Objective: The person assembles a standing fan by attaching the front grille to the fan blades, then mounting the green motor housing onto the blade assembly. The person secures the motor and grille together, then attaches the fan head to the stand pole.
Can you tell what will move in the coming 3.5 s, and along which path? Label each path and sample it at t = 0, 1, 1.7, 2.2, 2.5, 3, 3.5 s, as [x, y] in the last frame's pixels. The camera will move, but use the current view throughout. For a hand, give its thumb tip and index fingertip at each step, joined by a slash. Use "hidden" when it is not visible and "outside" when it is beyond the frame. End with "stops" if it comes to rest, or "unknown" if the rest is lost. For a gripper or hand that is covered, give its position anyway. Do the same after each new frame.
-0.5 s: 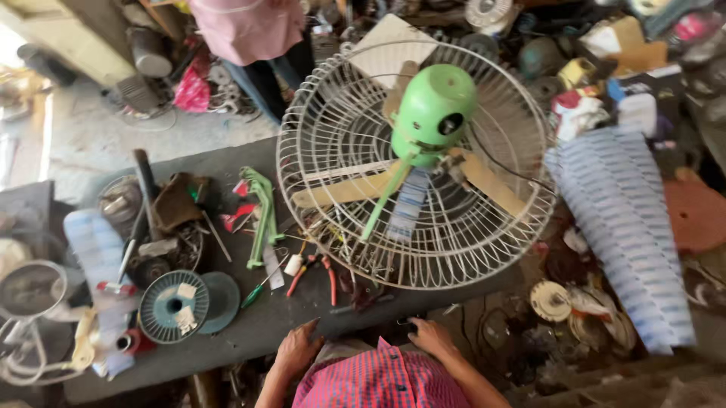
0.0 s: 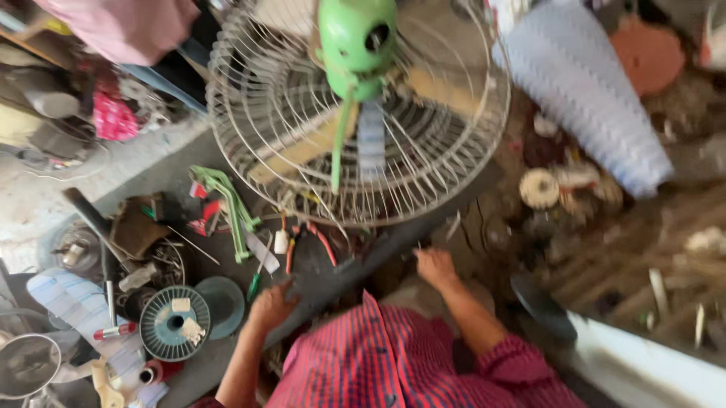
wooden drawer with metal handle: hidden [411, 254] [426, 263] stops
left hand: [301, 295]/[294, 272] [284, 293]/[267, 257] [281, 292]/[263, 261] stops
right hand: [418, 256]/[413, 250] [420, 243]/[423, 251] [437, 265]/[442, 264] [421, 379]/[415, 368] [420, 361]/[415, 353] [424, 364]/[420, 354] [428, 374]/[426, 362]

